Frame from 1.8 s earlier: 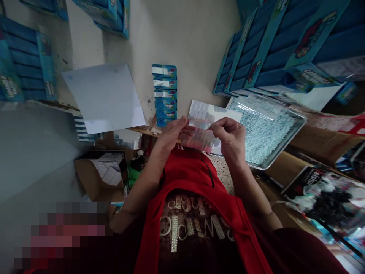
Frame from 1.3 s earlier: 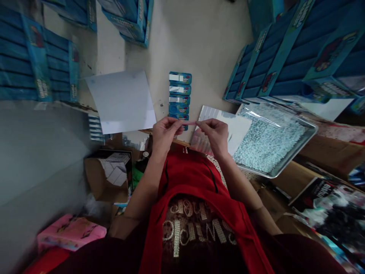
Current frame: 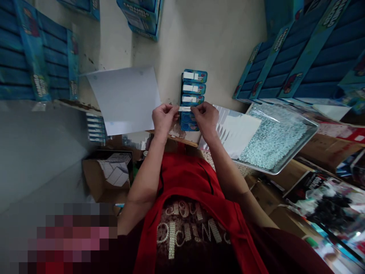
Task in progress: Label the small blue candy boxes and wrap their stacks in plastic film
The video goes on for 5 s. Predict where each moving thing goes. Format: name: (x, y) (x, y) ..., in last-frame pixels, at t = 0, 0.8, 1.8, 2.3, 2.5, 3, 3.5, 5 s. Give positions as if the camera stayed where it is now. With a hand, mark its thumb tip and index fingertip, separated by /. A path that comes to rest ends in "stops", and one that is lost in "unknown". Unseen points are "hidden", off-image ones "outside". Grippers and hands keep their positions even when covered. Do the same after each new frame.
sheet of holographic stickers: (233, 132) (233, 132) (228, 138) (227, 128) (233, 129) stops
holographic sticker strip: hidden hidden hidden hidden hidden (216, 140) (185, 119) (188, 118)
holographic sticker strip: hidden hidden hidden hidden hidden (227, 155) (190, 131) (185, 126)
left hand: (181, 104)/(175, 109) (174, 113)/(166, 115) (224, 115)/(224, 117) (221, 106)/(220, 108) (236, 105)/(226, 105) (214, 136)/(203, 136) (178, 116)/(174, 120) (180, 124)/(177, 127)
right hand: (193, 107)/(195, 112) (205, 107)/(203, 108) (230, 119)/(227, 111) (232, 145)/(231, 145) (244, 143)/(245, 146) (223, 144)/(225, 146) (191, 117)/(193, 121) (192, 125)/(200, 120)

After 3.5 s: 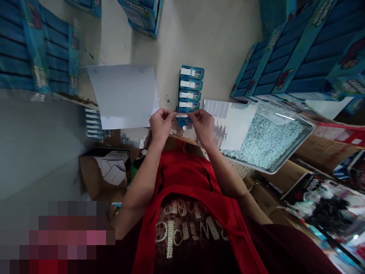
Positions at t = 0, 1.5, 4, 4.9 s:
sheet of holographic stickers: (228, 124) (228, 124) (228, 124) (221, 134)
left hand: (175, 112)/(171, 116) (177, 120)/(174, 123) (171, 106)/(165, 88) (220, 111)/(221, 113)
right hand: (188, 112)/(190, 117) (189, 121)/(197, 116) (207, 114)/(207, 108) (228, 116)/(225, 108)

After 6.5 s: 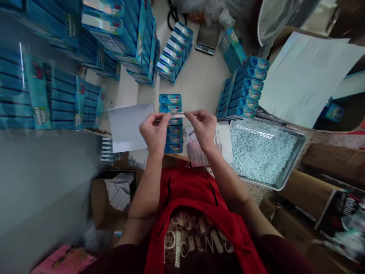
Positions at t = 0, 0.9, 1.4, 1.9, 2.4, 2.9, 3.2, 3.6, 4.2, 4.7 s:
sheet of holographic stickers: (212, 145) (212, 145) (212, 145) (212, 145) (212, 145) (212, 145) (212, 145) (209, 144) (206, 149) (206, 149)
holographic sticker strip: (177, 116) (165, 99) stops
holographic sticker strip: (189, 131) (176, 118) (178, 117) (159, 116) (161, 109) (167, 110) stops
left hand: (170, 112)/(168, 116) (159, 95)/(156, 100) (156, 106)/(157, 108) (162, 115)/(157, 121) (159, 107)/(153, 110) (163, 108)/(158, 113) (156, 113)/(148, 112) (209, 128)/(210, 124) (206, 129)/(206, 130) (209, 130)/(210, 130)
right hand: (186, 111)/(188, 117) (172, 97)/(180, 98) (173, 87)/(186, 95) (164, 104)/(182, 103) (170, 105)/(178, 104) (173, 107)/(184, 104) (176, 108)/(183, 102) (219, 143)/(216, 140) (214, 139)/(211, 134) (217, 139)/(216, 139)

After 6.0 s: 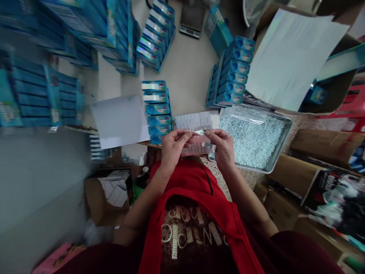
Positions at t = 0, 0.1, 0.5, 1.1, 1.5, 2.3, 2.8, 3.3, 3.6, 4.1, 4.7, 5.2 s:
sheet of holographic stickers: (196, 129) (196, 129) (196, 129) (196, 129) (196, 129) (196, 129) (196, 129) (196, 129) (196, 129) (202, 139) (202, 143) (200, 142)
holographic sticker strip: (198, 132) (177, 125) (150, 109) stops
holographic sticker strip: (208, 145) (187, 136) (154, 125) (156, 123) (151, 116) (144, 119) (150, 120) (152, 120) stops
left hand: (191, 131)/(188, 133) (168, 125)/(167, 127) (141, 106)/(140, 110) (147, 106)/(146, 111) (139, 112)/(139, 112) (143, 119)/(141, 124) (148, 120)/(147, 123) (151, 122)/(146, 122) (175, 154)/(171, 155) (208, 118)/(207, 118) (209, 123)/(208, 124) (207, 124)/(207, 126)
right hand: (203, 131)/(208, 134) (184, 123)/(190, 127) (156, 106)/(161, 112) (161, 108)/(166, 112) (156, 91)/(170, 107) (159, 119)/(169, 113) (160, 118)/(174, 116) (157, 116)/(169, 112) (178, 126)/(185, 119) (219, 132)/(216, 125) (215, 129)/(212, 120) (216, 136)/(212, 129)

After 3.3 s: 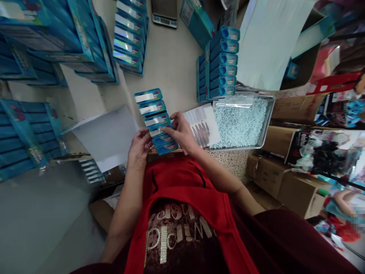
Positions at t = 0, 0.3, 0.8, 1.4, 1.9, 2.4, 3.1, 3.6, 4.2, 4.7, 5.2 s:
sheet of holographic stickers: (200, 127) (200, 127) (203, 134) (204, 138) (202, 138) (200, 139) (205, 133) (200, 132) stops
holographic sticker strip: hidden hidden hidden hidden hidden hidden hidden (217, 138) (162, 145) (156, 143) (159, 142)
left hand: (153, 133)/(145, 133) (182, 156)/(178, 158) (203, 113)/(202, 113) (206, 118)/(205, 119) (204, 119)/(205, 121) (204, 120)/(204, 121) (205, 113)/(201, 113) (215, 135)/(206, 136) (155, 144)/(153, 149) (150, 142)/(149, 146) (153, 141)/(150, 145)
right hand: (160, 127)/(170, 120) (183, 131)/(186, 122) (217, 124)/(213, 118) (213, 122)/(208, 114) (215, 128)/(210, 123) (214, 131)/(209, 120) (229, 131)/(228, 124) (223, 139)/(222, 130) (167, 138)/(174, 134) (163, 138)/(168, 131) (163, 135)/(175, 129)

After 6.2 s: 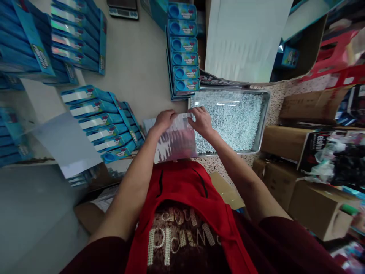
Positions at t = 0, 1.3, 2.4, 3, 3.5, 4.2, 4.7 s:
sheet of holographic stickers: (175, 139) (177, 154) (167, 123) stops
holographic sticker strip: hidden hidden (195, 120) (184, 126) (179, 133) (174, 139) (176, 134)
left hand: (177, 114)/(177, 118) (188, 120)/(186, 125) (196, 122)/(191, 117) (186, 128)/(180, 130) (184, 135)/(177, 135) (177, 139)/(170, 141) (180, 147)/(173, 131)
right hand: (190, 118)/(187, 113) (194, 126)/(198, 131) (197, 119)/(197, 123) (185, 126)/(186, 129) (177, 133)/(181, 132) (175, 137)/(176, 133) (184, 134)/(188, 138)

